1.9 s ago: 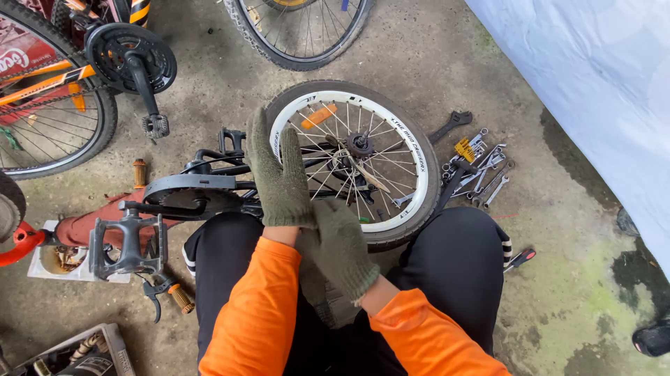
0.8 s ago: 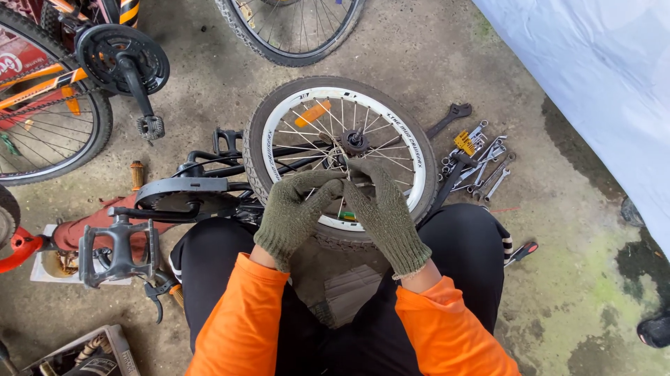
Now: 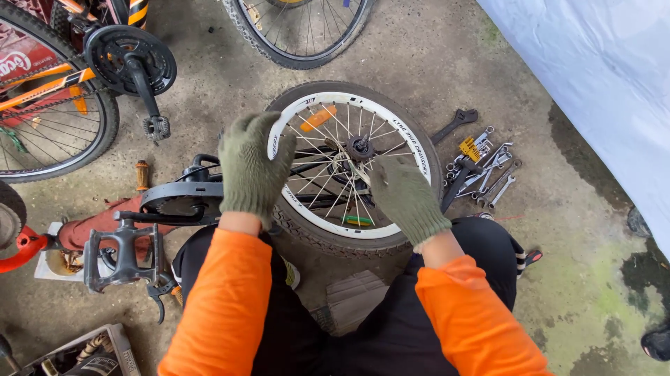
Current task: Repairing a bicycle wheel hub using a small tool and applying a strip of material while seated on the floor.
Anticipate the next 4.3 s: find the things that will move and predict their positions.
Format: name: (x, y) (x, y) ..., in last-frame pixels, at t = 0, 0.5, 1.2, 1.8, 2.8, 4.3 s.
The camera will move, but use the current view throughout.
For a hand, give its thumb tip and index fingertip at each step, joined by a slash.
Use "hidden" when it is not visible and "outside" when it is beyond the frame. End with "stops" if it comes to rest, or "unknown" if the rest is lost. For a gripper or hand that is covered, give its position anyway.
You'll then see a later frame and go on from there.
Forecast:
worn bent toothbrush: (358, 171) (340, 160) (360, 149) (360, 158) (369, 169) (376, 152)
left hand: (291, 138)/(282, 115) (288, 142)/(266, 109) (329, 176)/(331, 144) (328, 163)/(328, 155) (333, 163)/(335, 142) (345, 156)/(349, 148)
right hand: (375, 176)/(378, 174) (361, 185)/(365, 177) (368, 174)/(379, 166) (365, 188)/(371, 181) (382, 208)/(379, 192) (393, 191)/(385, 167)

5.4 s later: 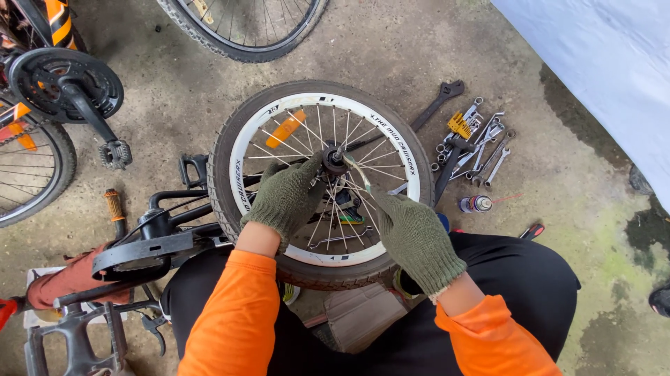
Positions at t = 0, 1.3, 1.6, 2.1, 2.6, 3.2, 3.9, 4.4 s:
worn bent toothbrush: (360, 173) (354, 172) (353, 172) (347, 165) (347, 168) (348, 169) (357, 176) (378, 210)
left hand: (322, 185)/(321, 158) (312, 186)/(317, 156) (312, 184)/(315, 156) (312, 185)/(314, 162) (313, 187)/(316, 161) (315, 187)/(317, 161) (311, 185)/(316, 158) (306, 186)/(315, 155)
right hand: (383, 214)/(373, 186) (371, 209)/(366, 180) (370, 206)/(365, 183) (348, 206)/(348, 196) (344, 209)/(352, 199) (364, 210)/(359, 184) (378, 211)/(369, 188) (402, 252)/(392, 226)

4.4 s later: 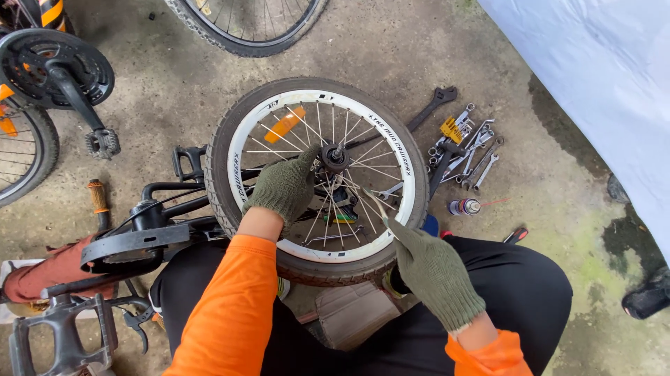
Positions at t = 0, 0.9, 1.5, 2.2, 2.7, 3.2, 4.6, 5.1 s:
small white-rimmed bicycle wheel: (319, 179) (317, 176) (319, 177) (331, 183) (330, 184) (331, 184) (330, 206) (330, 206)
worn bent toothbrush: (377, 204) (420, 233) (409, 249) (381, 266) (381, 268) (371, 275) (381, 256) (412, 179)
left hand: (305, 178)/(316, 148) (306, 176)/(316, 144) (306, 177)/(317, 144) (252, 171)/(250, 140) (241, 182)/(228, 139) (244, 181)/(232, 142) (304, 269)/(302, 236) (291, 254)/(262, 220)
right hand: (400, 246)/(390, 220) (433, 278)/(427, 247) (425, 295)/(420, 265) (398, 315)/(392, 279) (404, 322)/(394, 279) (397, 325)/(383, 289) (399, 303)/(397, 273) (416, 216)/(421, 209)

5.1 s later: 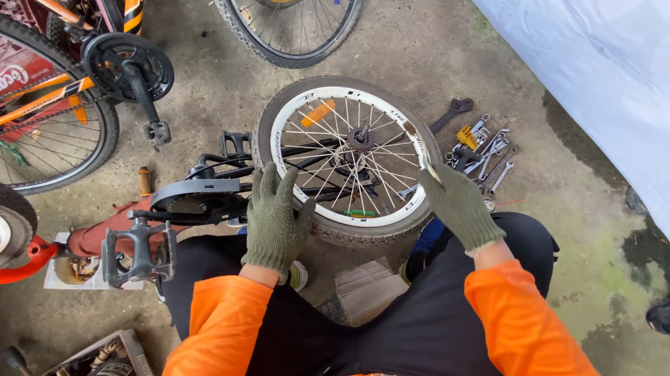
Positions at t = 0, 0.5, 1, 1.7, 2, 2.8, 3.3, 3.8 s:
small white-rimmed bicycle wheel: (350, 159) (356, 160) (357, 160) (362, 135) (366, 114) (374, 94) (377, 76) (358, 54)
worn bent toothbrush: (421, 149) (387, 153) (383, 139) (394, 125) (394, 117) (404, 82) (402, 68) (373, 59)
left hand: (314, 202)/(293, 168) (289, 224)/(273, 201) (311, 205)/(294, 193) (314, 208)/(290, 187) (308, 206)/(295, 189) (330, 200)/(324, 221) (350, 197)/(348, 221) (345, 172)/(355, 196)
right hand: (423, 180)/(428, 178) (387, 179)/(390, 170) (383, 170)/(387, 164) (385, 159)/(396, 152) (393, 148)/(395, 144) (401, 115)/(402, 120) (398, 98)/(405, 103) (383, 69)/(394, 90)

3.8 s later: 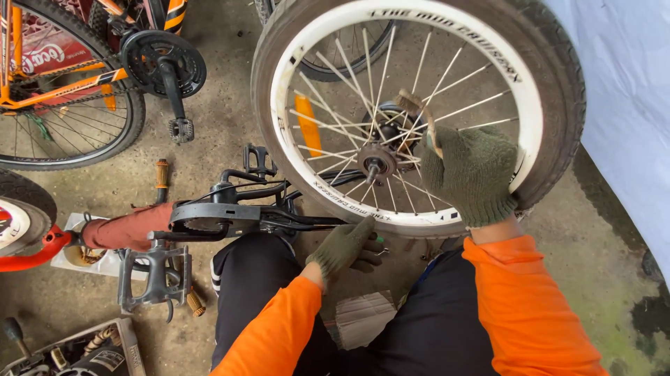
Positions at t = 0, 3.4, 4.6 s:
small white-rimmed bicycle wheel: (414, 113) (384, 270) (376, 271)
worn bent toothbrush: (427, 118) hidden (403, 210)
left hand: (375, 216)/(380, 237) (265, 233)/(290, 222) (252, 225)/(284, 221)
right hand: (437, 131)/(444, 152) outside (426, 243)/(410, 232)

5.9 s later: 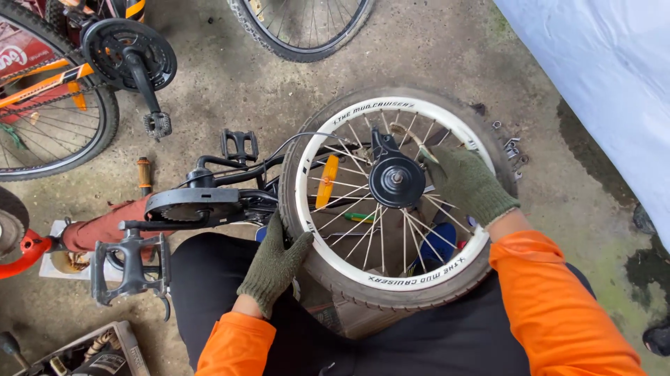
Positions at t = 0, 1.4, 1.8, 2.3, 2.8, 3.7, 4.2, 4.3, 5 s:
small white-rimmed bicycle wheel: (396, 196) (385, 197) (391, 190) (388, 186) (384, 185) (391, 179) (396, 180) (391, 181) (390, 180)
worn bent toothbrush: (415, 141) (399, 151) (411, 146) (404, 146) (405, 150) (413, 133) (417, 170) (410, 167) (402, 195)
left hand: (315, 230)/(285, 205) (325, 150)/(330, 136) (336, 152)/(342, 149) (336, 147)/(341, 143) (371, 151)/(396, 107) (373, 162)/(389, 131) (373, 159)/(388, 127) (365, 174)/(381, 144) (367, 171)/(383, 140)
right hand: (428, 165)/(430, 155) (415, 169)/(412, 158) (430, 166)/(426, 162) (421, 167)/(420, 162) (414, 170)/(410, 153) (422, 156)/(429, 148) (422, 205)/(424, 175) (419, 204)/(419, 179) (415, 240)/(412, 197)

